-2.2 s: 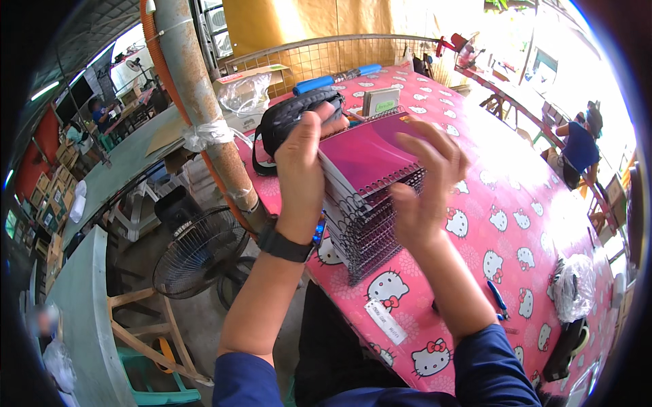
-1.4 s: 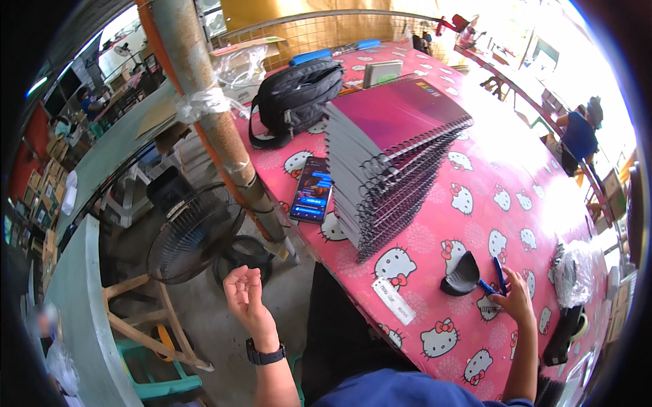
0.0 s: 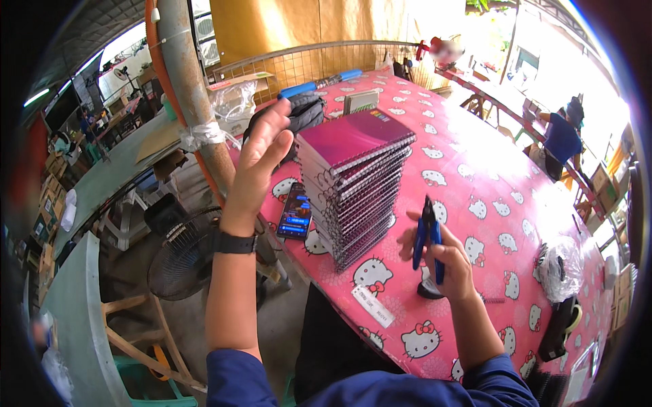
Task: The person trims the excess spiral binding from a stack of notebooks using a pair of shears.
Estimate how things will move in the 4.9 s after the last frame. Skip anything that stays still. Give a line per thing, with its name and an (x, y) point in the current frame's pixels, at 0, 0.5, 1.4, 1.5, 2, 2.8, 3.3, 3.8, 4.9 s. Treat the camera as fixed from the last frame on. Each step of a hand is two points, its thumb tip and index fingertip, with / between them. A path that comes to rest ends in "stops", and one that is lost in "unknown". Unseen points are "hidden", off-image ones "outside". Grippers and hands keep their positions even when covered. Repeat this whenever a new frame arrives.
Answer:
blue-handled shears: (428, 234) (429, 162) (415, 287) (414, 287) (415, 287) (390, 211) (371, 200) (378, 204) (373, 211)
left hand: (292, 135)/(292, 112) (297, 128)/(314, 120) (304, 252)/(296, 235) (302, 251)/(296, 233) (300, 250)/(304, 226) (342, 194)/(309, 161) (335, 184)/(325, 165) (331, 188)/(321, 168) (319, 190)/(310, 171)
right hand: (433, 248)/(413, 211) (413, 177)/(412, 145) (407, 296)/(402, 286) (406, 299)/(400, 287) (409, 298)/(400, 287) (393, 229)/(399, 191) (378, 219)/(388, 189) (382, 224)/(391, 191) (374, 237)/(385, 217)

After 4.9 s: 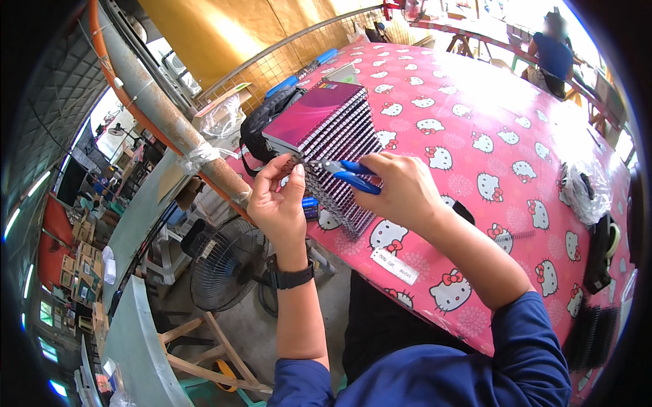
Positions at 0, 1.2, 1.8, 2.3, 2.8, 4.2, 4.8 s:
blue-handled shears: (346, 172) (343, 178) (352, 181) (344, 185) (349, 186) (352, 203) (357, 202)
bunch of black coil offcuts: (292, 163) hidden hidden hidden hidden (321, 197) (322, 200)
left hand: (296, 170)/(283, 156) (290, 171)/(299, 177) (290, 165)/(302, 181) (287, 167)/(301, 182) (285, 168)/(299, 181) (304, 193)/(314, 198) (302, 194)/(313, 203)
right hand: (362, 197)/(370, 176) (358, 199)/(362, 167) (364, 204)/(370, 183) (360, 205)/(361, 169) (361, 210)/(368, 188) (367, 224)/(373, 207) (371, 220)/(374, 195)

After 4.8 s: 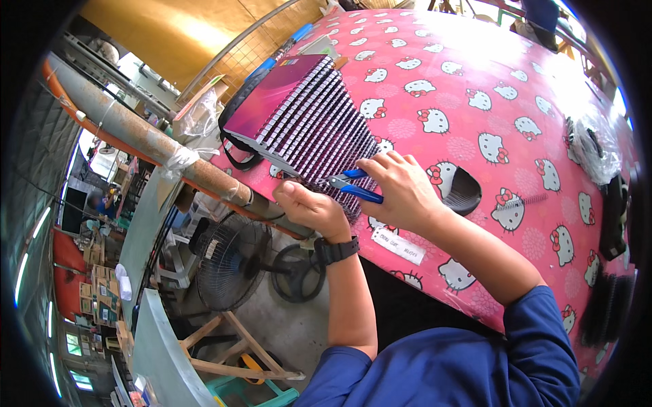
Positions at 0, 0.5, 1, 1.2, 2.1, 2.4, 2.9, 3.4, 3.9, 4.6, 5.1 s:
blue-handled shears: (348, 182) (350, 190) (352, 196) (363, 196) (458, 208) stops
black smartphone: hidden hidden hidden hidden (291, 187) (291, 187) (291, 187) (306, 184) hidden hidden (294, 176)
bunch of black coil offcuts: (309, 186) (310, 188) (311, 189) (312, 187) (283, 202) (344, 217) (458, 246) (543, 287) (595, 329) hidden hidden
left hand: (285, 184)/(300, 191) (283, 186)/(299, 191) (282, 186)/(299, 191) (281, 183)/(299, 192) (266, 186)/(281, 194) (314, 230)/(315, 234) (311, 209)/(280, 199) (318, 197)/(272, 180) (288, 173)/(260, 163) (278, 185)/(261, 183) (345, 237)/(335, 231)
right hand: (365, 199)/(366, 172) (367, 206)/(366, 178) (371, 210)/(369, 186) (382, 211)/(379, 189) (455, 221)/(464, 190) (373, 237)/(356, 240) (468, 227)/(454, 229) (554, 276)/(545, 271) (608, 318)/(604, 312) (470, 226)/(465, 170) (475, 237)/(462, 186)

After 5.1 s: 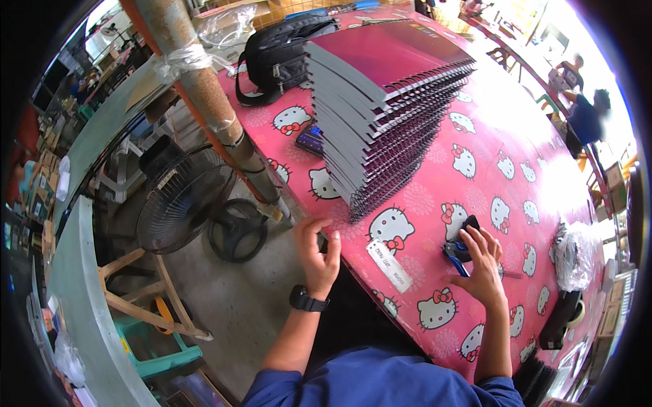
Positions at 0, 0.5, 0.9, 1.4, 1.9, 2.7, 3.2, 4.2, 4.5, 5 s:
blue-handled shears: (456, 255) (459, 228) (402, 206) (395, 209) (393, 212) (386, 216) (386, 216) (388, 218) stops
bunch of black coil offcuts: hidden hidden hidden (355, 193) (350, 197) (351, 202) (359, 206) (349, 209) (348, 210) (343, 210)
left hand: (333, 231)/(325, 220) (345, 207)/(318, 179) (369, 199)/(351, 177) (360, 201)/(351, 184) (353, 204)/(344, 188) (353, 210)/(341, 196) (356, 213)/(350, 203) (351, 214)/(339, 203) stops
right hand: (451, 283)/(464, 235) (455, 246)/(451, 219) (406, 225)/(416, 196) (402, 230)/(409, 209) (398, 236)/(406, 208) (394, 233)/(403, 208) (396, 234)/(405, 214) (395, 231)/(408, 213) (395, 237)/(406, 221) (396, 239)/(406, 214)

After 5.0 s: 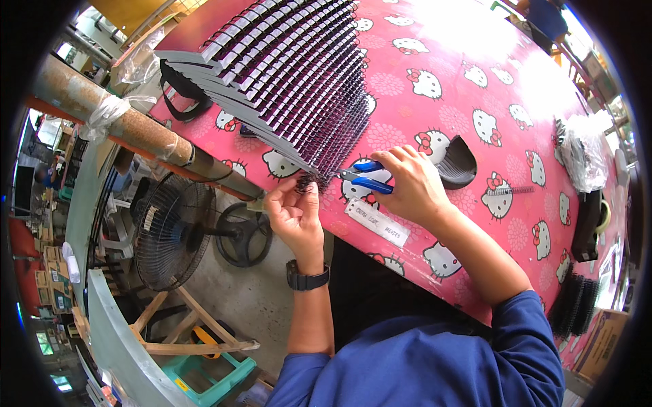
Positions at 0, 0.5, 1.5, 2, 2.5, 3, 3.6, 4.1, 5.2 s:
blue-handled shears: (362, 175) (358, 179) (354, 178) (354, 179) (353, 178) (352, 177) (408, 190) stops
bunch of black coil offcuts: (306, 183) (318, 187) (314, 186) (314, 187) (313, 186) (315, 188) (353, 201) hidden (463, 205)
left hand: (313, 187)/(299, 180) (324, 186)/(311, 175) (319, 183)/(308, 174) (320, 182)/(311, 174) (319, 183)/(310, 175) (321, 184)/(313, 175) (358, 206)/(352, 197) (333, 210)/(329, 220) (452, 268)/(458, 249)
right hand: (377, 192)/(377, 161) (373, 199)/(380, 177) stops

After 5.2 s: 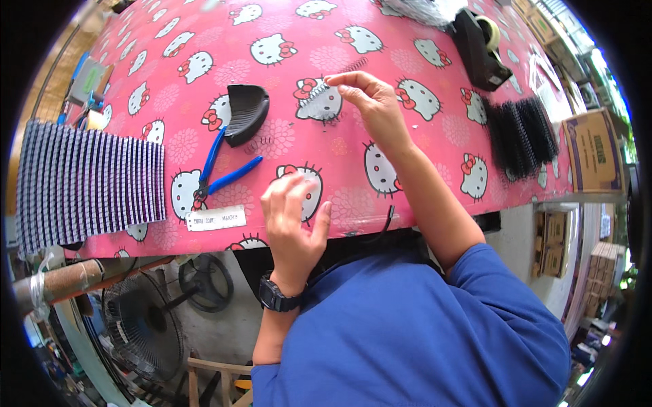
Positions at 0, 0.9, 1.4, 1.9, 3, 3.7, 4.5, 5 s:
bunch of black coil offcuts: (259, 143) (259, 143) (259, 143) (261, 158) hidden hidden hidden hidden
short black spiral coil: (331, 81) (331, 81) (331, 81) (331, 81) (331, 81) (404, 131) (452, 112) hidden
left hand: (321, 203)/(309, 182) (325, 261)/(319, 237) (324, 229)/(312, 238) (265, 193)/(230, 175) (232, 212)/(231, 205) (250, 209)/(247, 201) (275, 195)/(273, 185) (235, 214)/(233, 208)
right hand: (347, 88)/(335, 86) (411, 270)/(413, 256) (322, 145)/(338, 117) (259, 187)/(242, 130) (334, 55)/(338, 58) (419, 145)/(417, 125) (454, 118)/(454, 103) (452, 115)/(444, 109)

